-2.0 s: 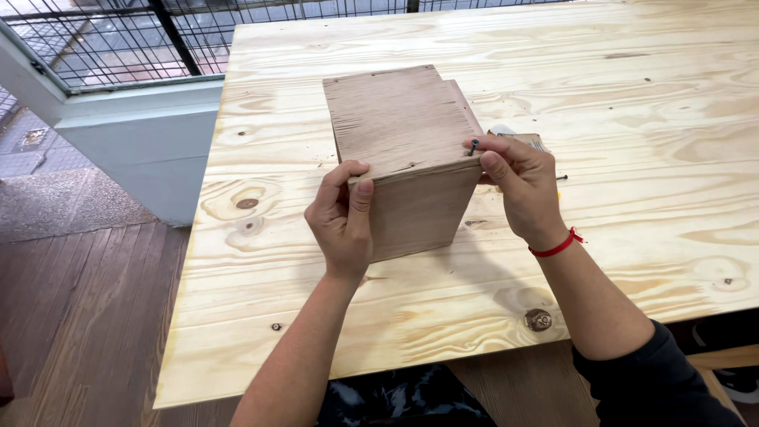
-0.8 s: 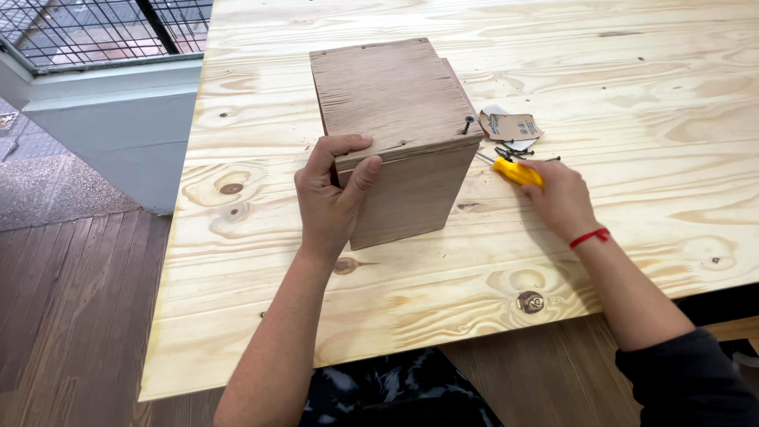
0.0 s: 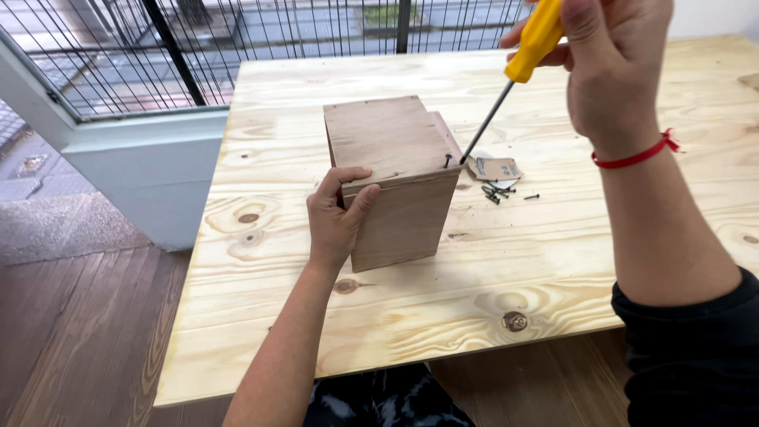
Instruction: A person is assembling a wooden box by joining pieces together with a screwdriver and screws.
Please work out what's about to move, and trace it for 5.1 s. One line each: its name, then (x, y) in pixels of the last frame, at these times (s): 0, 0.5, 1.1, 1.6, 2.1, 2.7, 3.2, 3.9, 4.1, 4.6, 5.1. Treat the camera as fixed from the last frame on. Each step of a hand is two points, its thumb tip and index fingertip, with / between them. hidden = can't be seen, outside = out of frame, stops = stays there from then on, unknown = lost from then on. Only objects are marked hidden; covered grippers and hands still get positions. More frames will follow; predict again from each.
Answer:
yellow-handled screwdriver: (522, 65) (485, 41) (480, 50) (485, 51) (473, 59) (489, 61) (477, 68) (485, 61) (486, 60) (481, 62) (474, 65)
right hand: outside outside outside outside (438, 21)/outside (501, 10)/outside (444, 27)/outside (492, 30)/outside (477, 39)/outside (466, 37)/outside (462, 36)/outside

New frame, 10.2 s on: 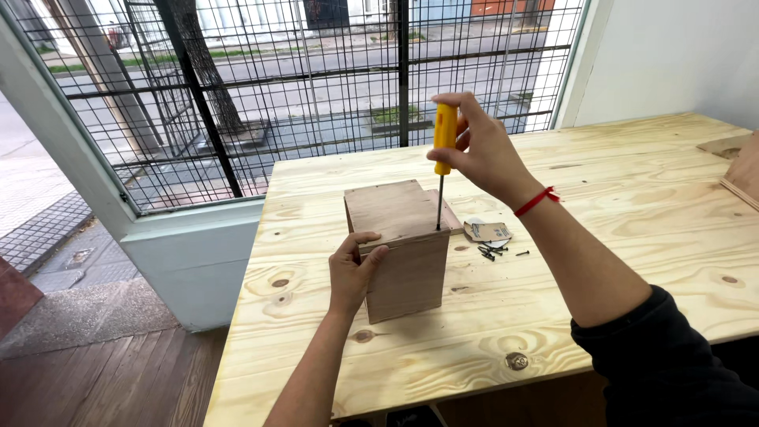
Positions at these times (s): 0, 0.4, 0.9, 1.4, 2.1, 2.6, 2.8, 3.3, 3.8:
plywood box: (397, 250) (397, 248) (396, 248) (393, 245) (346, 263) (353, 266) stops
yellow-handled screwdriver: (444, 163) (515, 172) (485, 274) (485, 275) (485, 275) (485, 275) (485, 275) (485, 275) hidden
left hand: (386, 249)/(378, 239) (383, 249)/(375, 236) (372, 256)/(345, 238) (362, 251)/(347, 232) (392, 260)/(394, 243) (410, 268)/(413, 252) stops
right hand: (434, 153)/(438, 99) (518, 184)/(544, 175) (490, 288)/(500, 283) (407, 199)/(411, 192) (399, 269)/(389, 269) (408, 267)/(402, 264) (467, 246)/(466, 242) (487, 255)/(489, 255) (442, 254)/(437, 252)

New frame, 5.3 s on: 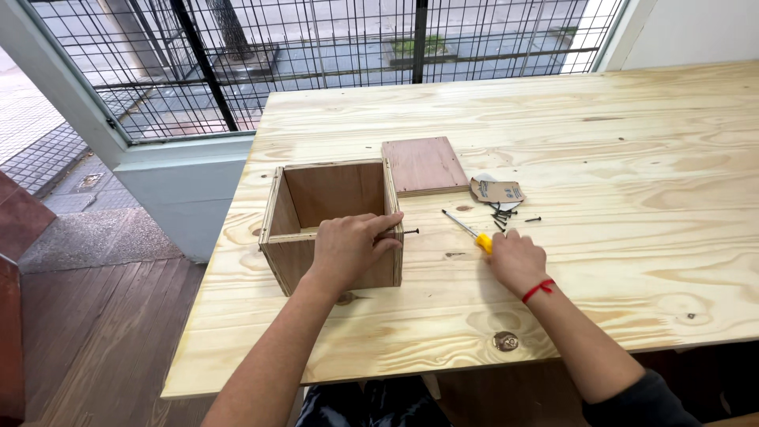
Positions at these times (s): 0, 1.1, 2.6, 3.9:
yellow-handled screwdriver: (484, 242) (498, 226) (499, 226) (492, 224)
right hand: (486, 259)/(500, 245) (516, 231)/(505, 214) (517, 222)/(516, 231) (512, 203)/(516, 222)

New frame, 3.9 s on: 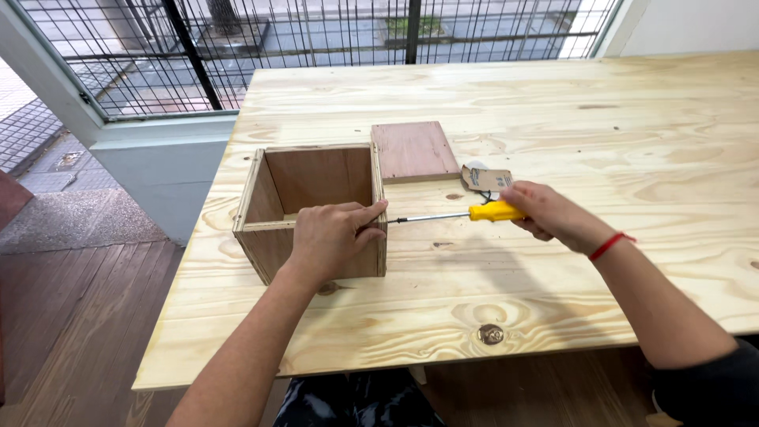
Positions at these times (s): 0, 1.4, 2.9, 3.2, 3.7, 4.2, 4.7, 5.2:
right hand: (502, 190)/(506, 210) (517, 201)/(515, 183) (499, 193)/(504, 212) (504, 210)/(504, 189) (500, 207)/(497, 184) (494, 216)/(492, 199) (502, 208)/(497, 169) (492, 212)/(502, 187)

